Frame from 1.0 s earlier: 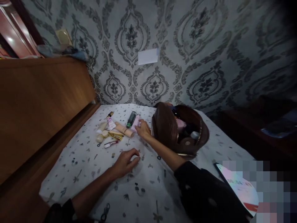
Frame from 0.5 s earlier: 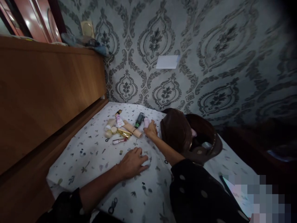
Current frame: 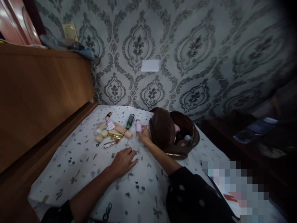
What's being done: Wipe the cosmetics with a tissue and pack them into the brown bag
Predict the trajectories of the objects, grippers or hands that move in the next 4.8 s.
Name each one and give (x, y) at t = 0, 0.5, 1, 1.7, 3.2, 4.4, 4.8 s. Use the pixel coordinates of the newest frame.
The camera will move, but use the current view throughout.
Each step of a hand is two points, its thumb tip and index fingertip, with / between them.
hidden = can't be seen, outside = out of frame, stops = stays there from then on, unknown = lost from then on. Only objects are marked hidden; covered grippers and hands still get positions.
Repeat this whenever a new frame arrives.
dark green bottle: (130, 121) (130, 121) (130, 118) (129, 156) (133, 154) (134, 157) (131, 157)
left hand: (136, 159)/(135, 156) (136, 158)/(135, 156) (136, 157)/(136, 156) (129, 146)/(132, 145) (131, 150)/(131, 147) (132, 151)/(136, 147) (128, 150)/(130, 151)
right hand: (138, 132)/(141, 126) (130, 124)/(132, 121) (127, 122)/(130, 116) (130, 153)/(129, 149) (137, 159)/(141, 154) (138, 159)/(140, 151) (136, 162)/(139, 152)

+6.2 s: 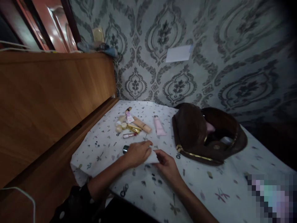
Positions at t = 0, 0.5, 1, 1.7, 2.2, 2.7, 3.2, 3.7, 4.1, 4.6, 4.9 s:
dark green bottle: (131, 151) (142, 153) (131, 153) (130, 152) (140, 155) (141, 156) (142, 159) (138, 158) (133, 159) (138, 161) (141, 161)
white tissue: (152, 158) (129, 150) (160, 162) (143, 157) (133, 154) (138, 156) (140, 159) (127, 158) (148, 164) (129, 165) (138, 166)
left hand: (148, 148)/(151, 145) (128, 141)/(135, 136) (159, 155)/(161, 151) (154, 154)/(151, 154) (129, 145)/(134, 141) (138, 146)/(140, 140) (142, 148)/(142, 143) (128, 147)/(129, 142) (146, 153)/(148, 147) (130, 155)/(132, 151) (139, 155)/(141, 149)
right hand: (150, 160)/(151, 154) (149, 158)/(149, 151) (153, 163)/(151, 153) (147, 161)/(150, 157) (148, 160)/(149, 152) (148, 162)/(148, 154) (148, 162)/(148, 156) (147, 162)/(148, 156) (148, 163)/(148, 157) (147, 161)/(147, 156) (147, 163)/(146, 159)

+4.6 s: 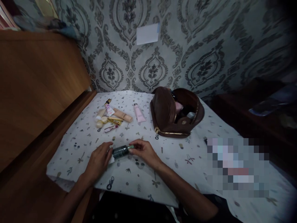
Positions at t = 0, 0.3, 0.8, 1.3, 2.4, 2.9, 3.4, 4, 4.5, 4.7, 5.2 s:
dark green bottle: (120, 152) (122, 152) (119, 154) (127, 146) (132, 139) (138, 138) (129, 143) (139, 139) (126, 148) (126, 148) (134, 144)
white tissue: (111, 159) (120, 157) (109, 160) (128, 159) hidden hidden hidden hidden hidden hidden hidden
left hand: (111, 148)/(113, 144) (120, 146)/(122, 140) (109, 149)/(112, 146) (129, 148)/(130, 142) (120, 138)/(129, 128) (138, 132)/(140, 133) (121, 140)/(122, 140) (140, 137)/(139, 130) (126, 138)/(128, 140) (124, 141)/(125, 141) (136, 147)/(137, 135)
right hand: (128, 150)/(129, 145) (127, 153)/(128, 148) (127, 153)/(127, 147) (128, 157)/(128, 148) (139, 137)/(138, 135) (138, 141)/(137, 136) (140, 140)/(138, 137) (138, 141)/(137, 136) (137, 145)/(134, 139) stops

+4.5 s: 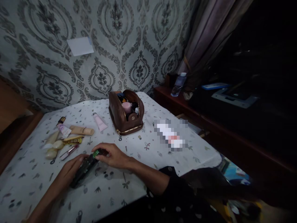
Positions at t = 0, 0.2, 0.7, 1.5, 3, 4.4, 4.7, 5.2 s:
dark green bottle: (85, 168) (86, 168) (94, 159) (85, 164) (79, 154) (90, 138) (125, 110) (141, 85)
white tissue: hidden hidden hidden (68, 178) hidden hidden (100, 125) (118, 113)
left hand: (84, 156)/(91, 156) (82, 161)/(87, 159) (96, 160)/(95, 148) (79, 173)/(76, 162) unknown
right hand: (95, 158)/(91, 153) (95, 158)/(90, 153) (96, 156)/(93, 151) (94, 153)/(99, 152) (95, 147)/(97, 155) (98, 147)/(100, 141) (142, 105)/(140, 106) (146, 76)/(145, 80)

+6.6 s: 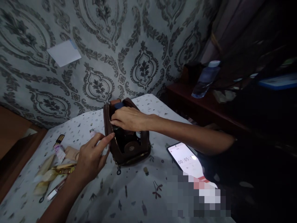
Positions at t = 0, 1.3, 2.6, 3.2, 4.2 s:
right hand: (112, 122)/(115, 124) (115, 112)/(112, 109) (116, 113)/(112, 113) (116, 113)/(112, 110) (77, 163)/(72, 168)

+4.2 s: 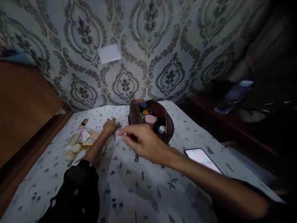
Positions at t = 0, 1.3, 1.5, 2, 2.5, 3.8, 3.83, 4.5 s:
pale pink tube with silver cap: (117, 134) (99, 172) (100, 174) (92, 201) (93, 175) (109, 155) (111, 154) (103, 182)
white tissue: hidden (89, 164) (91, 161) (79, 171) (78, 160) (110, 172) (112, 174) (93, 155)
right hand: (124, 136)/(120, 139) (98, 182)/(101, 177) (98, 181)/(101, 177) (84, 216)/(90, 209) (93, 186)/(95, 174) (112, 162)/(104, 160) (113, 161)/(105, 159) (100, 172)/(98, 171)

